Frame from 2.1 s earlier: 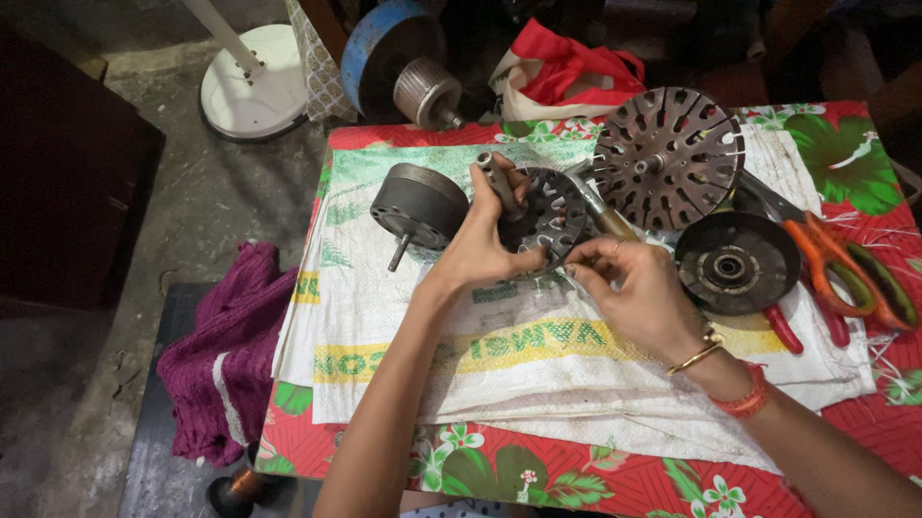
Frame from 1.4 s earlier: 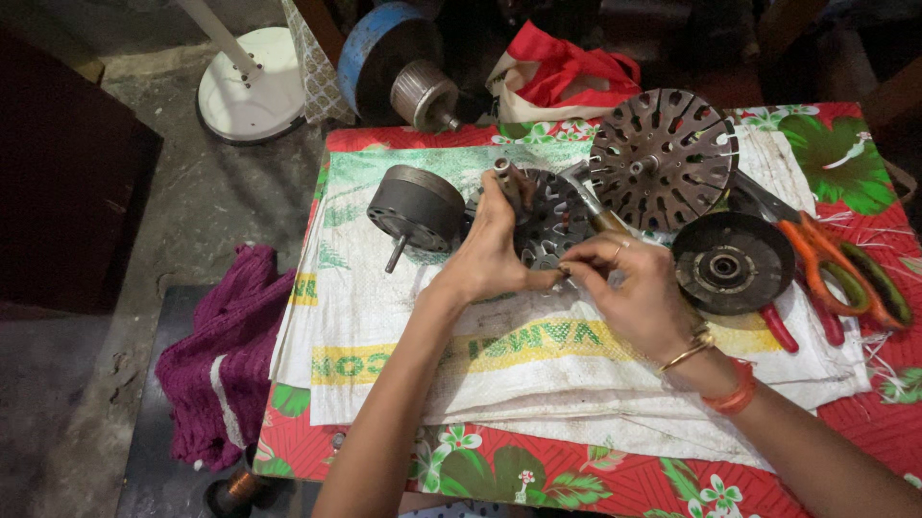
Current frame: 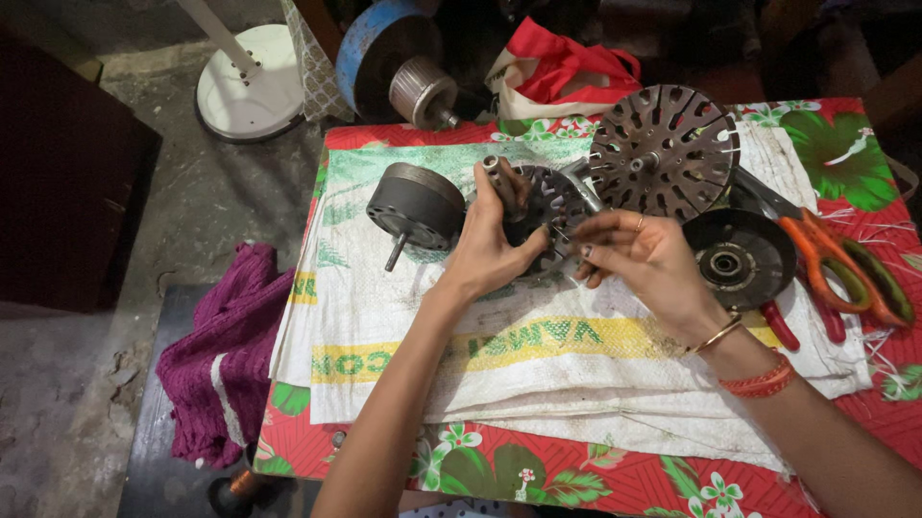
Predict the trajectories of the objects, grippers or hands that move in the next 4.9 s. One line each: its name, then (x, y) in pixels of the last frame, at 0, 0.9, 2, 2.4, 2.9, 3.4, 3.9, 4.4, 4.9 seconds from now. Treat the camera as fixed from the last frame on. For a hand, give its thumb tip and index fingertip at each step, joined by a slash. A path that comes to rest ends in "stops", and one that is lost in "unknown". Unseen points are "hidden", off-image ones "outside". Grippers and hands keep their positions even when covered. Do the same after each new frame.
left hand: (544, 227)/(505, 168) (544, 221)/(500, 181) (531, 226)/(498, 176) (533, 224)/(498, 185) (529, 232)/(499, 174) (539, 239)/(492, 156) (564, 264)/(476, 126) stops
right hand: (588, 254)/(575, 234) (605, 242)/(589, 231) (587, 265)/(583, 250) (580, 294)/(574, 285) (569, 300)/(562, 289) (577, 295)/(561, 267) (578, 257)/(589, 242) (582, 255)/(598, 249) (585, 258)/(601, 264)

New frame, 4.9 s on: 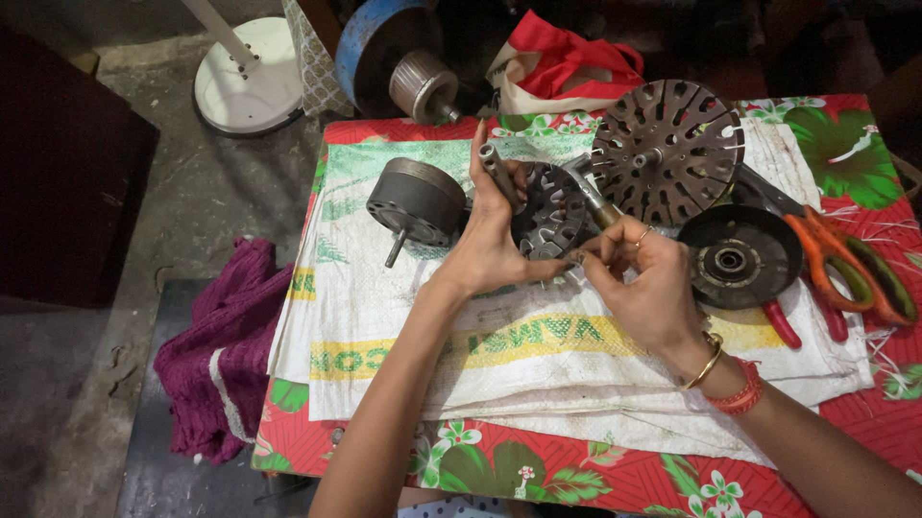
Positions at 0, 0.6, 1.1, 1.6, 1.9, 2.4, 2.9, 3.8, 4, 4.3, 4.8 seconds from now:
left hand: (566, 261)/(475, 123) (562, 253)/(491, 128) (540, 219)/(481, 125) (537, 222)/(482, 123) (525, 226)/(481, 123) (521, 231)/(485, 127) (534, 230)/(485, 124) (554, 261)/(466, 129) (557, 255)/(460, 133) (556, 243)/(462, 128) (555, 242)/(465, 127)
right hand: (587, 258)/(602, 264) (585, 256)/(602, 251) (594, 248)/(585, 231) (600, 242)/(592, 230) (588, 262)/(574, 249) (567, 279)/(559, 263) (587, 273)/(569, 268) (578, 266)/(557, 255) (580, 265)/(557, 247) (584, 265)/(558, 246) (612, 250)/(555, 239)

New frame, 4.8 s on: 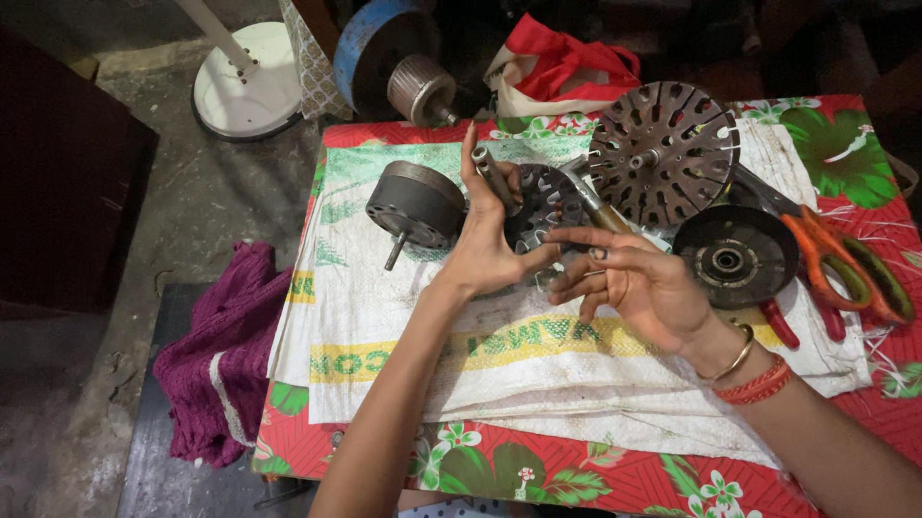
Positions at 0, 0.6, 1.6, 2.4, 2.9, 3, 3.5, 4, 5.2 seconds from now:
left hand: (554, 242)/(464, 127) (561, 243)/(475, 123) (550, 227)/(475, 124) (537, 214)/(477, 127) (537, 212)/(475, 125) (538, 213)/(476, 126) (540, 213)/(476, 125) (540, 214)/(475, 123) (517, 219)/(487, 123)
right hand: (611, 249)/(554, 239) (575, 268)/(562, 240) (565, 282)/(551, 293) (594, 235)/(584, 233) (590, 240)/(584, 222) (588, 241)/(584, 223) (597, 237)/(591, 221) (592, 239)/(589, 227) (574, 268)/(568, 257)

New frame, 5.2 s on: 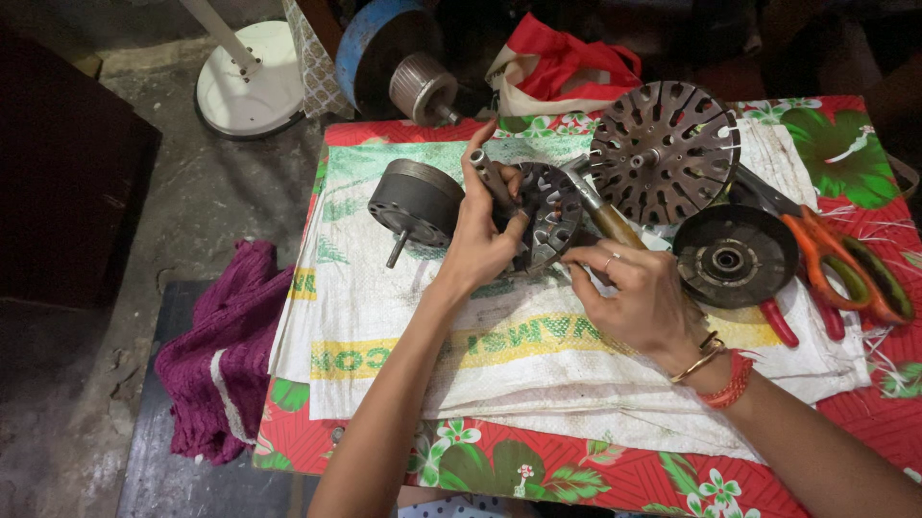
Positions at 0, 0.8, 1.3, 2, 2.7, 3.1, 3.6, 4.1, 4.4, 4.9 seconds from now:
left hand: (518, 219)/(487, 123) (569, 262)/(474, 126) (567, 250)/(494, 139) (541, 218)/(479, 124) (541, 217)/(476, 123) (540, 217)/(480, 123) (543, 220)/(480, 122) (532, 222)/(480, 120) (535, 214)/(482, 123) (524, 218)/(479, 122)
right hand: (574, 268)/(569, 257) (578, 252)/(585, 243) (580, 251)/(569, 243) (586, 247)/(580, 232) (610, 239)/(597, 224) (607, 230)/(600, 218) (598, 242)/(591, 229) (592, 273)/(578, 251) (583, 288)/(576, 281) (580, 275)/(567, 270)

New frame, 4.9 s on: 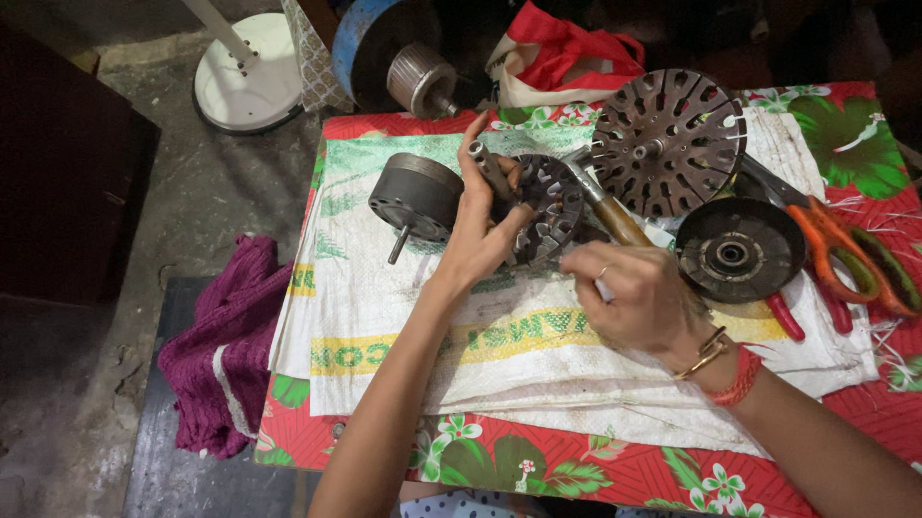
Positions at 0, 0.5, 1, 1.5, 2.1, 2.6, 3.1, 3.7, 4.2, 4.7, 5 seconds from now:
left hand: (523, 213)/(477, 114) (549, 234)/(462, 117) (550, 237)/(461, 117) (565, 244)/(467, 122) (542, 212)/(465, 116) (545, 211)/(470, 116) (548, 213)/(475, 115) (539, 217)/(472, 112) stops
right hand: (579, 269)/(567, 265) (589, 246)/(595, 233) (584, 250)/(591, 240) (585, 250)/(587, 239) (591, 233)/(580, 217) (601, 225)/(596, 210) (590, 234)/(589, 222) (578, 259)/(577, 248) (562, 275)/(557, 272) (565, 280)/(544, 284) (593, 271)/(574, 265)

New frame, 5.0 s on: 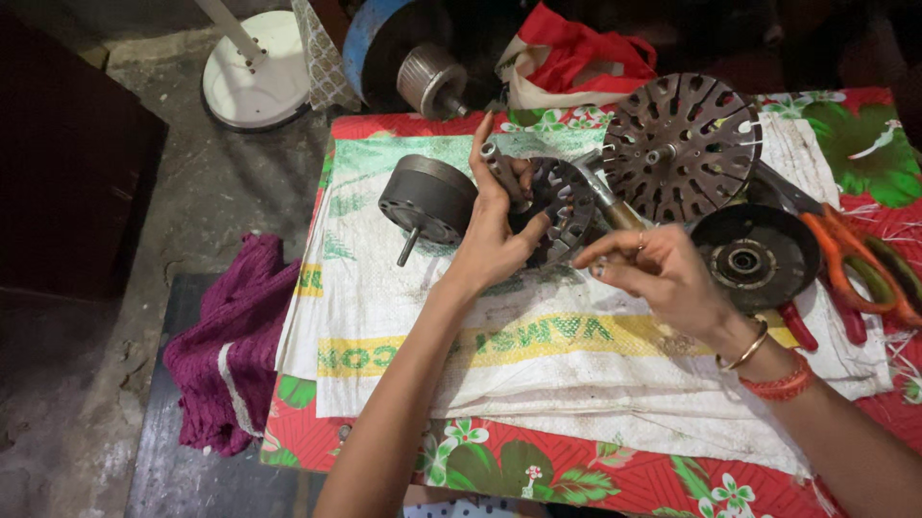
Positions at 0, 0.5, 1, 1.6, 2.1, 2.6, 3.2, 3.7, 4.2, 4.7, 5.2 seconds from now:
left hand: (540, 220)/(484, 117) (559, 240)/(487, 116) (570, 240)/(481, 117) (576, 238)/(480, 116) (564, 232)/(478, 115) (562, 223)/(484, 119) (547, 215)/(483, 119) (547, 216)/(485, 118) (549, 215)/(485, 118) (549, 217)/(486, 118) (558, 241)/(487, 116)
right hand: (601, 273)/(582, 268) (603, 250)/(580, 239) (596, 271)/(569, 237) (609, 253)/(585, 236) (603, 255)/(578, 233) (593, 284)/(571, 283) (591, 285)/(574, 287) (616, 254)/(595, 256) (595, 283)/(576, 287) (603, 266)/(577, 257) (591, 274)/(561, 237)

